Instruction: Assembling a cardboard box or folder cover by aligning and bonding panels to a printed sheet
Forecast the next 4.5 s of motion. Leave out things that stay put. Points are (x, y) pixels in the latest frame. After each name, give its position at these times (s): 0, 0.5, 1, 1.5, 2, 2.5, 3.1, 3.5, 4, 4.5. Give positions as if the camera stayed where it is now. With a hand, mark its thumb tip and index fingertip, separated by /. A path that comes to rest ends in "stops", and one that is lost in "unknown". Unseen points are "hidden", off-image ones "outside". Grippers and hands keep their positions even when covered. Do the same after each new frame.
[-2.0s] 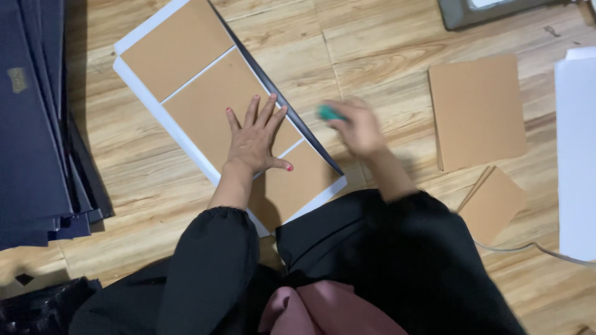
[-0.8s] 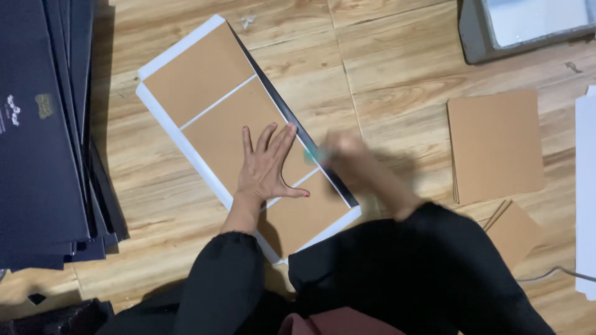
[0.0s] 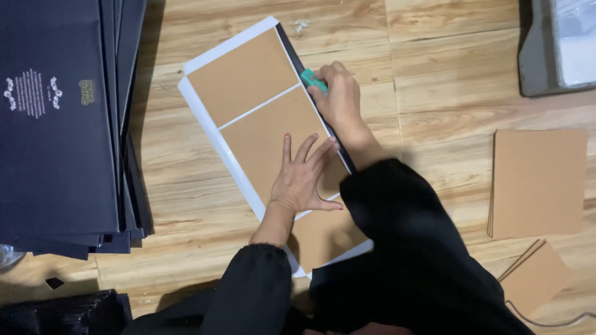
navy cover sheet with cardboard panels: (279, 149) (284, 150) (284, 152) (282, 152) (283, 153) (289, 157) (290, 156) (285, 166) (329, 157) (285, 155)
small green plastic tool: (316, 83) (299, 66) (286, 38) (307, 68) (344, 131) (363, 209) (382, 222) (460, 183) (513, 197) (513, 197)
left hand: (341, 207)/(337, 150) (340, 212)/(336, 149) (341, 210)/(331, 149) (339, 213)/(335, 148) (344, 208)/(330, 144) (341, 212)/(339, 147) (334, 210)/(361, 161) (328, 205)/(355, 164) (346, 65)/(301, 23) (285, 175)/(320, 131)
right hand: (310, 94)/(315, 82) (298, 75)/(310, 69) (285, 49)/(288, 37) (298, 82)/(299, 68) (335, 144)/(338, 130) (363, 214)/(364, 202) (378, 233)/(381, 217) (435, 197)/(459, 188) (456, 210)/(426, 181) (340, 223)/(353, 192)

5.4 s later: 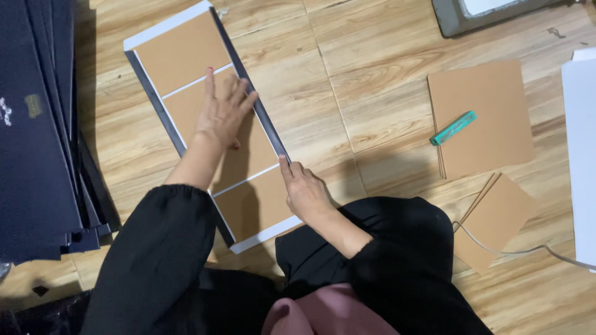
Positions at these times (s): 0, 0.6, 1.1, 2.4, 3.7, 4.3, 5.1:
small green plastic tool: (453, 128) (456, 121) (291, 156) (249, 92) (222, 24) (227, 31) (275, 153)
left hand: (238, 146)/(259, 98) (272, 167)/(271, 138) (262, 158)/(271, 136) (263, 163)/(269, 141) (268, 168)/(272, 141) (267, 169)/(272, 141) (249, 158)/(248, 130)
right hand: (294, 193)/(283, 160) (439, 122)/(474, 114) (296, 169)/(299, 156) (255, 106)/(258, 93) (231, 41)/(232, 34) (234, 50)/(227, 32) (281, 152)/(282, 140)

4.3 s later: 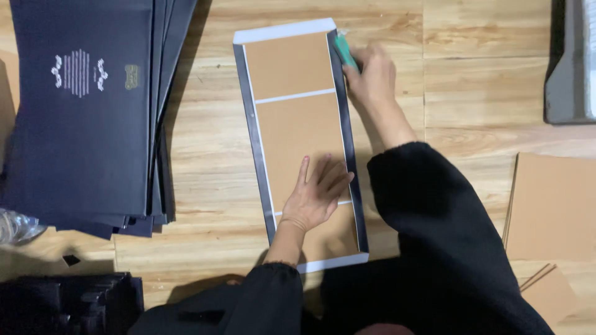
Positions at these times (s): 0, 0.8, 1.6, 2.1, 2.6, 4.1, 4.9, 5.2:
navy cover sheet with cardboard panels: (303, 151) (306, 152) (305, 150) (303, 154) (300, 154) (315, 216) (301, 208) (307, 209)
small green plastic tool: (346, 54) (348, 183) (359, 235) (352, 180) (410, 220) (453, 218) (453, 218) (450, 203)
left hand: (337, 199)/(353, 175) (324, 184)/(335, 158) (327, 182)/(348, 164) (316, 177)/(345, 161) (272, 193)/(255, 174) (388, 237)/(375, 198) (392, 203)/(415, 174) (395, 202)/(413, 171)
right hand: (343, 74)/(343, 54) (356, 187)/(360, 174) (368, 246)/(365, 236) (358, 200)/(360, 189) (404, 239)/(421, 231) (395, 211)/(422, 185) (399, 202)/(409, 193) (437, 202)/(455, 196)

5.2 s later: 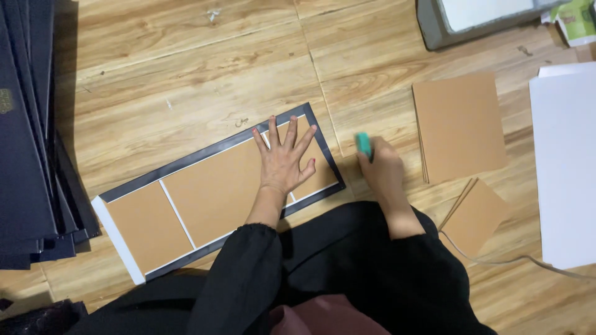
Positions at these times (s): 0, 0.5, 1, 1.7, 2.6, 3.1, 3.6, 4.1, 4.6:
navy cover sheet with cardboard panels: (226, 188) (224, 188) (229, 188) (226, 189) (232, 189) (255, 161) (191, 144) (220, 170) (220, 169)
small green plastic tool: (364, 148) (331, 130) (333, 164) (317, 106) (344, 200) (404, 158) stops
left hand: (311, 160)/(315, 126) (311, 162)/(313, 125) (312, 162)/(315, 126) (311, 161)/(306, 124) (301, 188)/(333, 131) (291, 144)/(290, 117) outside (306, 194)/(307, 118) (304, 192)/(316, 119)
right hand: (356, 152)/(370, 141) (327, 137)/(332, 125) (334, 172)/(336, 162) (315, 122)/(320, 106) (348, 207)/(343, 188) (379, 146)/(371, 136) (356, 156)/(354, 144) (323, 164)/(332, 148) (320, 166)/(320, 152)

